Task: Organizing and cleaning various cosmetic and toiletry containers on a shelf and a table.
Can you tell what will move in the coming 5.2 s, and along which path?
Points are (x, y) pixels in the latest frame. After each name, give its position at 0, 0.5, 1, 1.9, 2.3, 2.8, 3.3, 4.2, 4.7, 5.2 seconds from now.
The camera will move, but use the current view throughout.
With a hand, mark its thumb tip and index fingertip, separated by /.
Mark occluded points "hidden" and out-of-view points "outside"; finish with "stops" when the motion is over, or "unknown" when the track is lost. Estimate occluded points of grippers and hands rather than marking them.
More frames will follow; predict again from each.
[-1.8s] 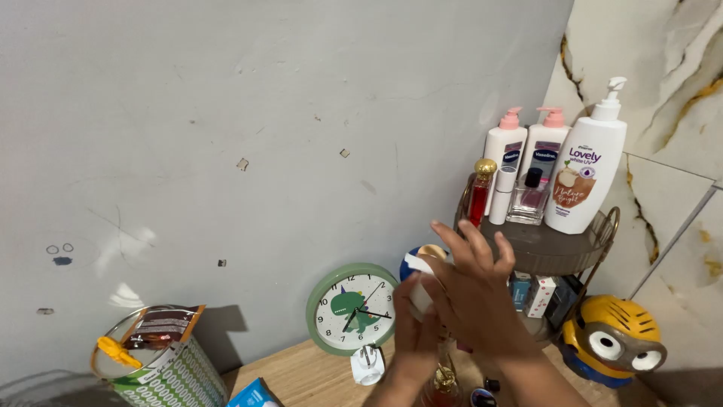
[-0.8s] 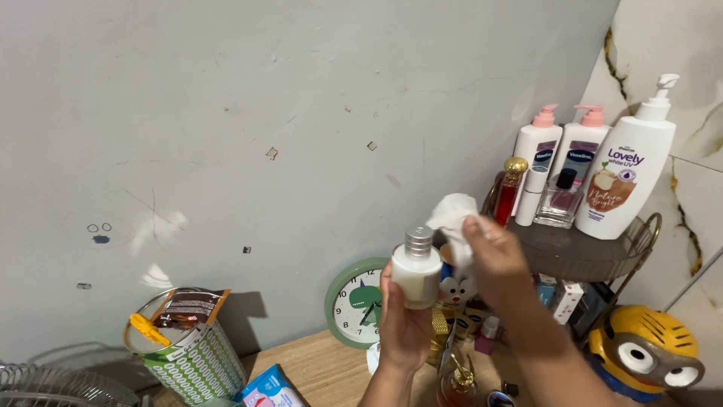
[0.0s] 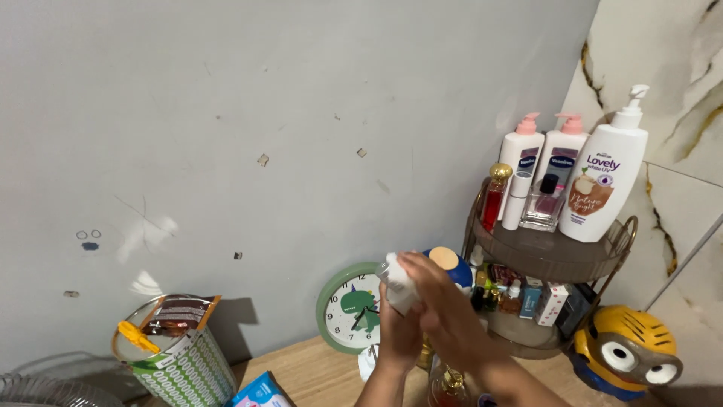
white bottle with silver cap: (398, 285) (408, 292) (397, 284) (454, 283) (444, 286) (447, 287) (454, 290) (534, 220) (529, 220) (519, 222)
white wet wipe: (400, 279) (421, 259) (439, 314) (465, 242) (491, 246) (488, 279) (497, 263) (556, 189) (553, 192) (538, 225)
left hand: (423, 295)/(408, 269) (444, 302)/(393, 265) (425, 294)/(381, 262) (446, 303)/(433, 266) (440, 307)/(421, 268) (445, 308)/(426, 272) (470, 308)/(428, 279) (433, 289)/(418, 265) (419, 292)/(411, 270) (417, 328)/(416, 313)
right hand: (431, 314)/(404, 261) (457, 270)/(410, 266) (434, 305)/(424, 317) (457, 286)/(453, 261) (500, 254)/(495, 248) (492, 275)/(479, 274) (457, 298)/(471, 255) (527, 230)/(553, 195) (523, 232)/(565, 202) (512, 233)/(529, 216)

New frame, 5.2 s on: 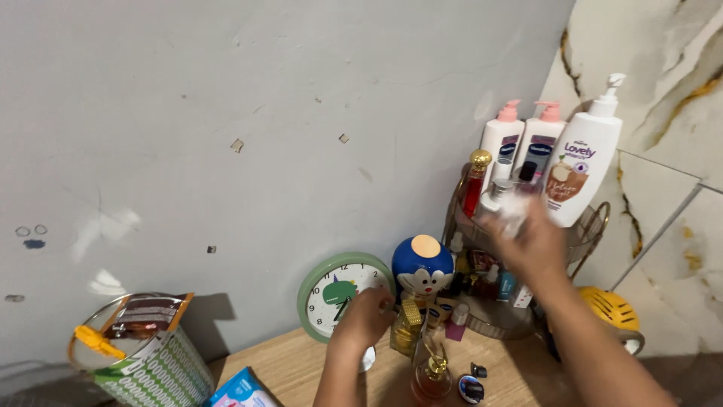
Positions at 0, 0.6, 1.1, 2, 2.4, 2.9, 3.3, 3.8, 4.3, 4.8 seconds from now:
white wet wipe: (513, 211) (413, 300) (469, 268) (373, 269) (374, 246) (425, 227) (394, 249) (356, 277) (365, 256) (419, 269)
white printed sachet: hidden hidden (448, 311) (391, 239) (395, 256) (401, 276) (382, 284) (379, 260) (348, 264) (382, 281)
left hand: (394, 316)/(392, 301) (378, 317)/(383, 306) (411, 345)/(402, 313) (371, 277)/(401, 255) (383, 269)/(414, 246) (391, 267)/(392, 253) (367, 262)/(385, 251) (311, 274)/(361, 233) (337, 268)/(358, 237) (377, 270)/(386, 242)
right hand: (488, 219)/(504, 203) (423, 330)/(423, 295) (472, 290)/(466, 268) (378, 289)/(389, 253) (370, 266)/(381, 221) (439, 226)/(415, 232) (402, 269)/(406, 262) (363, 360)/(353, 292) (375, 333)/(366, 263) (405, 279)/(417, 248)

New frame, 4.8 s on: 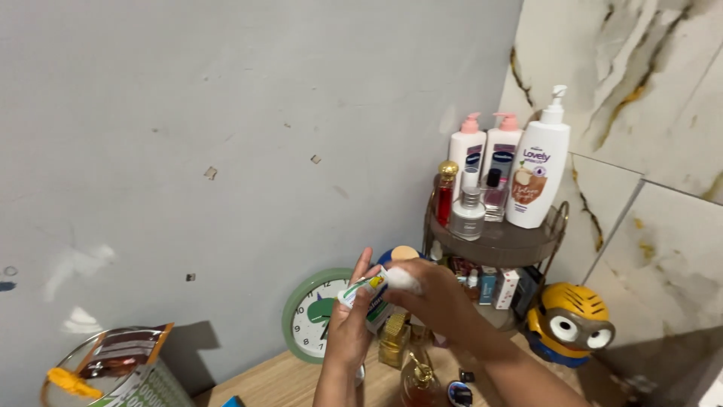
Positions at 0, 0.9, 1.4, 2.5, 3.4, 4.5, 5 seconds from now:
white wet wipe: (401, 279) (595, 190) (483, 204) (451, 270) (472, 317) (387, 269) hidden
white printed sachet: (367, 294) (572, 192) (461, 203) hidden hidden hidden hidden
square yellow perfume bottle with gold cap: (393, 341) (393, 341) (393, 341) (393, 341) (397, 344) (380, 303) (393, 308)
left hand: (361, 284)/(368, 256) (355, 278)/(363, 266) (348, 276)/(358, 268) (357, 281)/(361, 275) (405, 353)/(388, 348) (370, 306)/(383, 278) (381, 305)/(393, 281)
right hand: (389, 290)/(398, 259) (585, 189)/(602, 188) (473, 209)/(483, 206) (442, 263)/(448, 267) (464, 293)/(461, 294) (405, 314)/(392, 267) (393, 321)/(387, 286)

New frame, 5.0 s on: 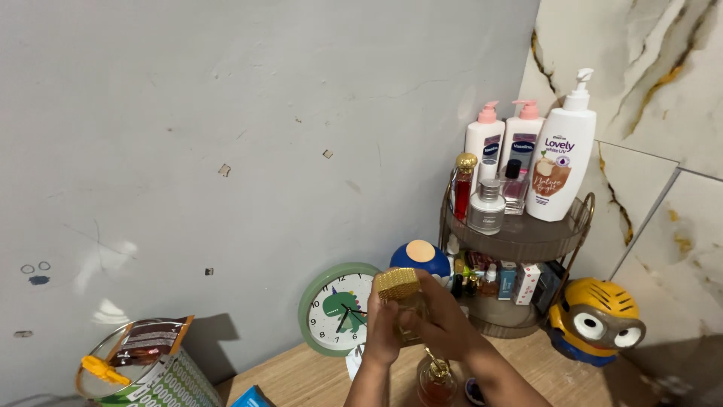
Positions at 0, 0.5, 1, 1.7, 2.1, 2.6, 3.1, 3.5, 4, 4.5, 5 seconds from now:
white wet wipe: hidden hidden hidden (439, 304) (407, 271) (419, 298) (429, 319) (443, 332) (447, 277) (515, 246) (559, 183)
square yellow perfume bottle with gold cap: (402, 301) (393, 293) (407, 301) (418, 291) (433, 304) (427, 299) (404, 295) (407, 290) (403, 287) (482, 243) (538, 205)
left hand: (391, 298)/(404, 273) (373, 286)/(394, 287) (387, 290)/(404, 279) (388, 289)/(394, 276) (403, 285)/(419, 281) (395, 291)/(412, 289) (365, 302)/(382, 280) (396, 300)/(391, 278) (392, 300)/(385, 279) (407, 292)/(404, 270) (396, 281)/(399, 274)
right hand: (403, 313)/(398, 278) (400, 307)/(402, 284) (401, 312)/(408, 278) (450, 292)/(430, 268) (466, 295)/(421, 259) (421, 319)/(413, 284) (427, 296)/(403, 302) (440, 288)/(415, 303) (429, 298)/(438, 278) (479, 256)/(497, 220) (537, 211)/(564, 184)

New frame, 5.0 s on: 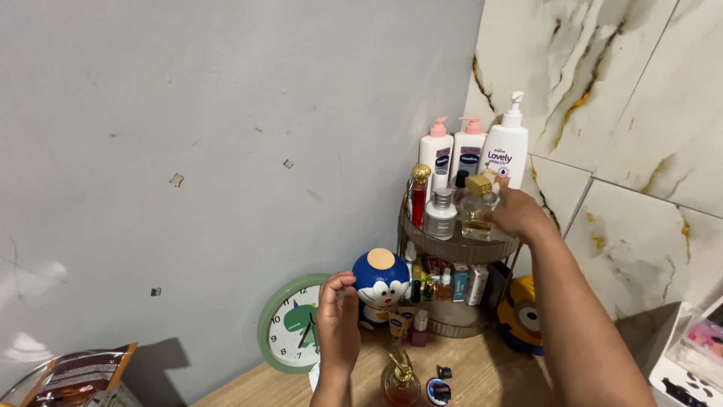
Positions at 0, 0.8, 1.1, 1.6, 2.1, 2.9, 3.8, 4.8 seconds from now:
white wet wipe: (496, 189) (486, 199) (478, 227) (387, 362) (386, 285) (353, 273) (402, 311) (404, 275)
square yellow perfume bottle with gold cap: (478, 209) (469, 202) (457, 203) stops
round pink perfume bottle with gold ornament: (400, 382) (400, 382) (400, 382) (397, 382) (392, 322) (361, 302) (379, 304) (380, 300)
left hand: (351, 288)/(354, 281) (350, 289)/(356, 281) (351, 287)/(356, 287) (357, 323)/(355, 311) (356, 291)/(395, 298) (332, 298)/(360, 289) (370, 301)/(366, 285) (374, 309)/(371, 271)
right hand: (478, 215)/(500, 190) (474, 212)/(493, 199) (471, 227)/(479, 217) outside/(375, 353) (398, 353)/(375, 299) (372, 320)/(360, 280) (404, 275)/(376, 292) (413, 299)/(401, 286)

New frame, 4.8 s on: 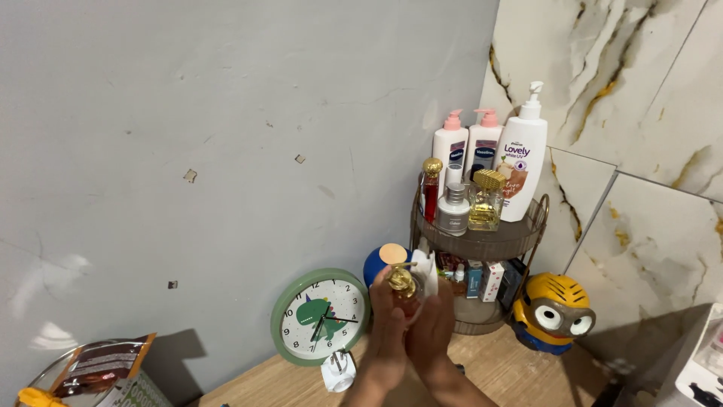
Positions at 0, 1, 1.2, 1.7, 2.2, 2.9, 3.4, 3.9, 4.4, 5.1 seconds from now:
white wet wipe: (425, 271) (411, 266) (409, 272) (425, 301) (407, 274) (509, 228) (505, 243) (499, 247) (508, 247) (522, 242)
round pink perfume bottle with gold ornament: (404, 297) (402, 301) (406, 302) (385, 293) (412, 301) (498, 206) (480, 226) (476, 227) (490, 216) (514, 216)
left hand: (395, 306)/(391, 266) (417, 320)/(389, 279) (418, 323)/(388, 284) (406, 309)/(368, 271) (430, 322)/(376, 291) (390, 297)/(364, 272) (382, 296)/(359, 270) (387, 297)/(366, 271) stops
right hand: (434, 296)/(421, 282) (429, 276)/(401, 278) (431, 282)/(398, 281) (433, 308)/(425, 279) (392, 325)/(407, 277) (492, 217)/(510, 186) (481, 241)/(491, 206) (472, 232)/(492, 198) (475, 226)/(506, 192) (503, 225)/(534, 202)

